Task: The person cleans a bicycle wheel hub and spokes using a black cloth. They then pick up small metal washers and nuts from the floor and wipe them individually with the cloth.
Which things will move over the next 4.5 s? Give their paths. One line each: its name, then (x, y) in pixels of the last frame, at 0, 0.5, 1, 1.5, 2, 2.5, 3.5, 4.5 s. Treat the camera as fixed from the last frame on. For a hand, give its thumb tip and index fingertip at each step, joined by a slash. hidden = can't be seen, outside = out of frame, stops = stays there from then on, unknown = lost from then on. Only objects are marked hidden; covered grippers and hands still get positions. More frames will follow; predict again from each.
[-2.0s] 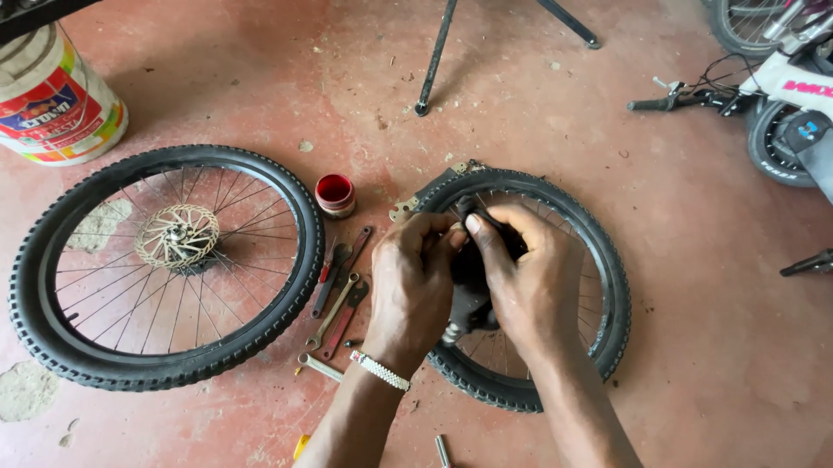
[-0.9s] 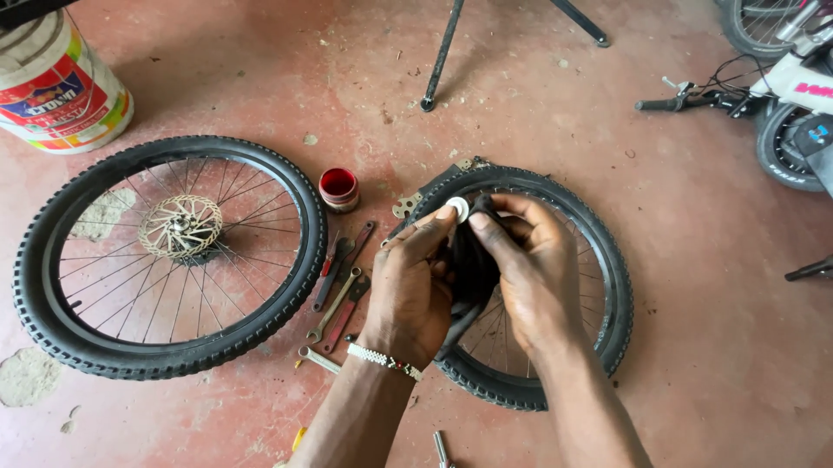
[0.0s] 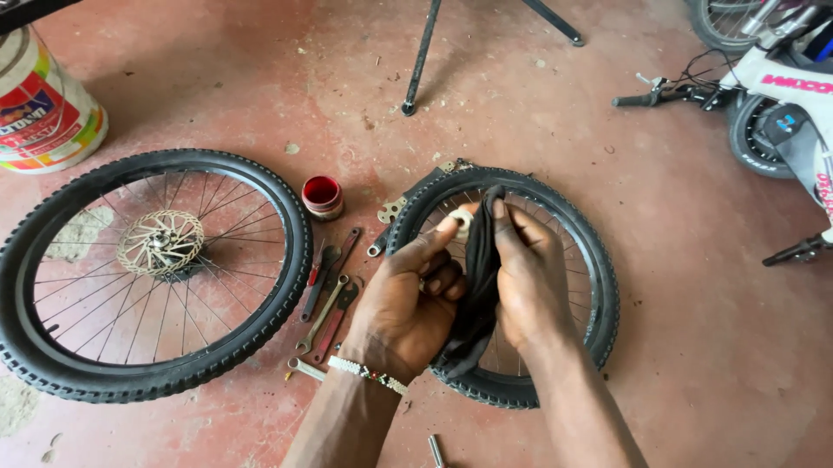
black cloth: (478, 283) (461, 287) (471, 284) (479, 278) (458, 282) (456, 279) (501, 285) (499, 325)
wide silver washer: (461, 220) hidden hidden hidden hidden (445, 220) (470, 232) (432, 219)
left hand: (453, 225)/(429, 249) (439, 218)/(440, 248) (463, 227)/(467, 263) (469, 232)/(472, 242) (456, 220)/(464, 247) (439, 218)/(457, 240) (460, 229)/(471, 237) (416, 222)/(445, 222)
right hand: (496, 204)/(467, 212) (454, 228)/(449, 211) (488, 210)/(478, 213) (497, 205)/(481, 201) (462, 204)/(441, 208) (446, 224)/(432, 206) (530, 199)/(507, 197) (491, 226)/(479, 222)

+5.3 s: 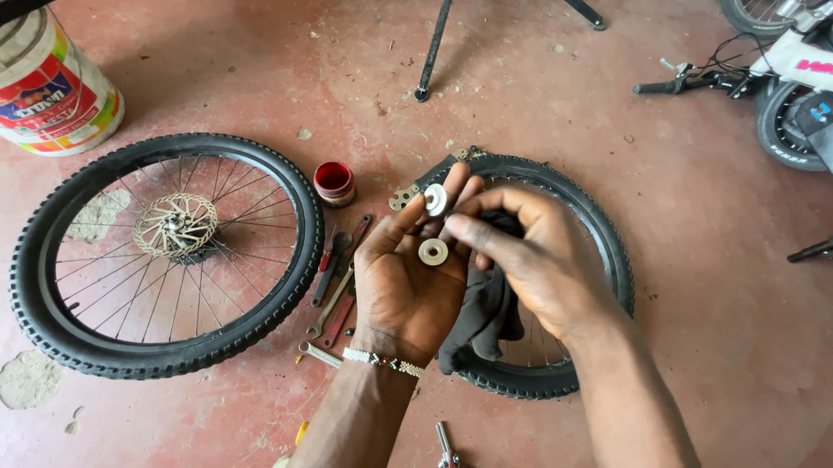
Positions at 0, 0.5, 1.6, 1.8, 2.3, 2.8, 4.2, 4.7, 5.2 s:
black cloth: (484, 302) (498, 297) (484, 272) (488, 257) (517, 261) (504, 268) (482, 285) (470, 258) (472, 248)
thin metal ring washer: hidden (484, 197) (451, 204) (457, 211) (474, 221) (487, 231) hidden hidden (461, 219)
left hand: (413, 205)/(454, 172) (443, 215)/(458, 202) (436, 204)/(443, 221) (445, 209)/(457, 221) (460, 218)/(477, 227) (474, 228)/(481, 237) (470, 228)/(484, 234) (458, 224)/(472, 218) (455, 216)/(463, 197)
right hand: (459, 232)/(452, 224) (497, 203)/(494, 200) (510, 226)/(482, 179) (509, 213)/(503, 180) (547, 180)/(569, 181) (540, 179)/(518, 209) (502, 220)/(487, 188) (471, 216)/(476, 231) (481, 214)/(484, 210)

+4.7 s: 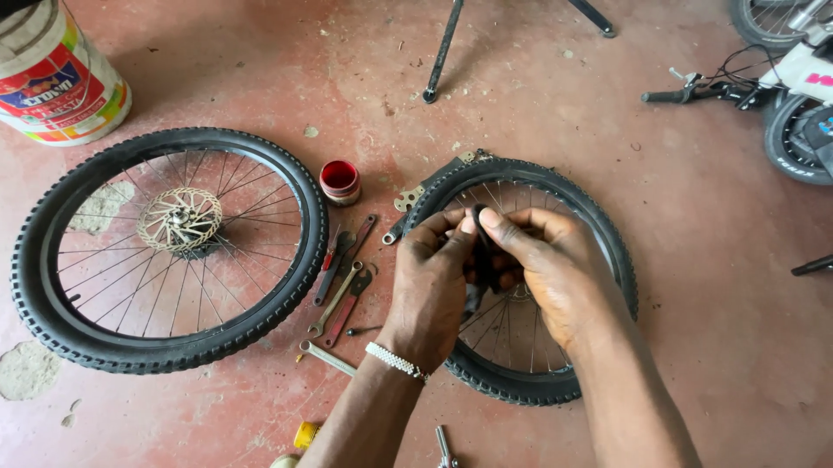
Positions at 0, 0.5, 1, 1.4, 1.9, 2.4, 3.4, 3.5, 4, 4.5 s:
black cloth: (480, 260) (482, 249) (485, 265) (468, 260) (480, 288) (489, 298) (479, 288) (487, 290) (496, 285) (488, 274)
left hand: (470, 225)/(483, 219) (467, 218)/(475, 199) (482, 227)/(494, 208) (457, 216)/(468, 206) (470, 222)/(482, 205) (477, 216)/(492, 214) (480, 219)/(488, 214) (480, 217)/(491, 213) (486, 231)/(498, 230) (467, 213)/(481, 212)
right hand: (483, 217)/(487, 233) (493, 215)/(495, 211) (498, 209)/(487, 226) (472, 227)/(466, 217) (494, 222)/(487, 219) (531, 192)/(507, 243) (499, 203)/(492, 231) (499, 200)/(508, 241) (524, 182)/(499, 240) (483, 223)/(476, 225)

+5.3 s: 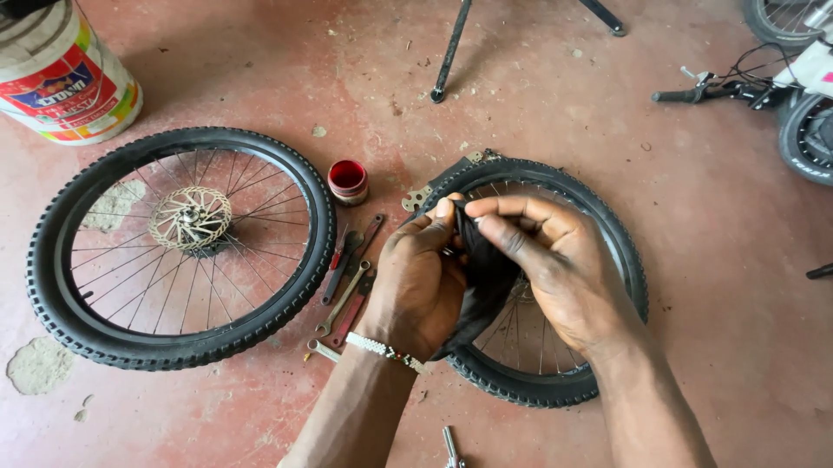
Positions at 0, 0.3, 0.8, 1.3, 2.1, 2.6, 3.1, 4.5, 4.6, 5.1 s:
black cloth: (484, 273) (486, 273) (480, 293) (465, 281) (470, 275) (472, 278) (476, 278) (463, 272) (464, 272) (476, 262)
bunch of metal washers and nuts: (449, 252) hidden hidden hidden hidden hidden hidden hidden (430, 244) (436, 245)
left hand: (442, 204)/(465, 196) (449, 205)/(468, 196) (449, 201)/(466, 199) (433, 191)/(445, 191) (442, 195)/(455, 189) (444, 191)/(460, 188) (450, 199)/(465, 193) (431, 195)/(444, 186) (435, 191)/(450, 184) (441, 187)/(448, 186)
right hand: (486, 232)/(470, 211) (490, 230)/(471, 231) (445, 237)/(457, 254) (453, 238)/(449, 246) (458, 209)/(450, 237) (481, 206)/(461, 228) (486, 205)/(472, 245) (457, 228)/(450, 222) (452, 228)/(453, 218) (497, 175)/(475, 205)

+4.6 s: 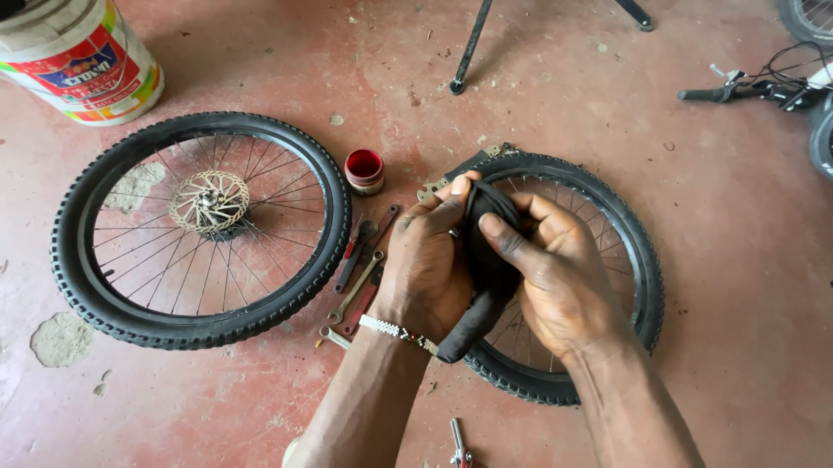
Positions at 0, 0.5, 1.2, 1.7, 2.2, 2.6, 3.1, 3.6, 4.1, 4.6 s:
black cloth: (488, 264) (502, 253) (494, 254) (495, 271) (494, 267) (503, 267) (511, 277) (509, 260) (509, 277) (500, 276)
bunch of metal washers and nuts: (454, 234) (461, 235) hidden hidden hidden hidden hidden hidden (474, 228) (469, 224)
left hand: (462, 180)/(477, 173) (469, 175)/(476, 175) (475, 171)/(484, 185) (505, 200)/(500, 199) (490, 190)/(497, 198) (494, 188)/(502, 204) (499, 191)/(514, 207) (505, 189)/(507, 207) (547, 213)/(527, 213) (493, 195)/(492, 220)
right hand: (479, 218)/(480, 208) (529, 164)/(504, 195) (501, 201)/(493, 197) (507, 201)/(490, 205) (497, 216)/(493, 202) (507, 207)/(507, 205) (549, 187)/(524, 215) (522, 204)/(515, 198) (526, 202)/(521, 224) (492, 213)/(486, 224)

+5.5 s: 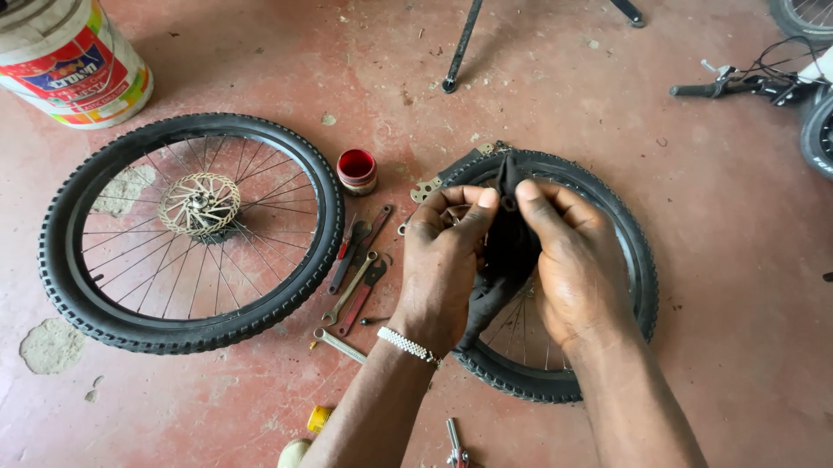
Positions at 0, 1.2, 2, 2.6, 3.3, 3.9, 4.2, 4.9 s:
black cloth: (504, 254) (493, 260) (495, 255) (493, 240) (504, 236) (513, 225) (502, 220) (482, 197)
small metal nut: hidden hidden hidden hidden hidden (501, 203) (489, 197) (523, 203)
left hand: (494, 191)/(493, 196) (469, 197)/(481, 214) (466, 189)/(473, 215) (458, 189)/(465, 202) (488, 199)/(493, 198) (480, 193)/(496, 211) (464, 185)/(484, 206) (460, 186)/(499, 194)
right hand: (518, 187)/(511, 185) (509, 220)/(486, 197) (498, 219)/(496, 207) (517, 215)/(512, 183) (532, 201)/(528, 175) (536, 196)/(534, 174) (529, 184)/(543, 153) (533, 194)/(526, 184)

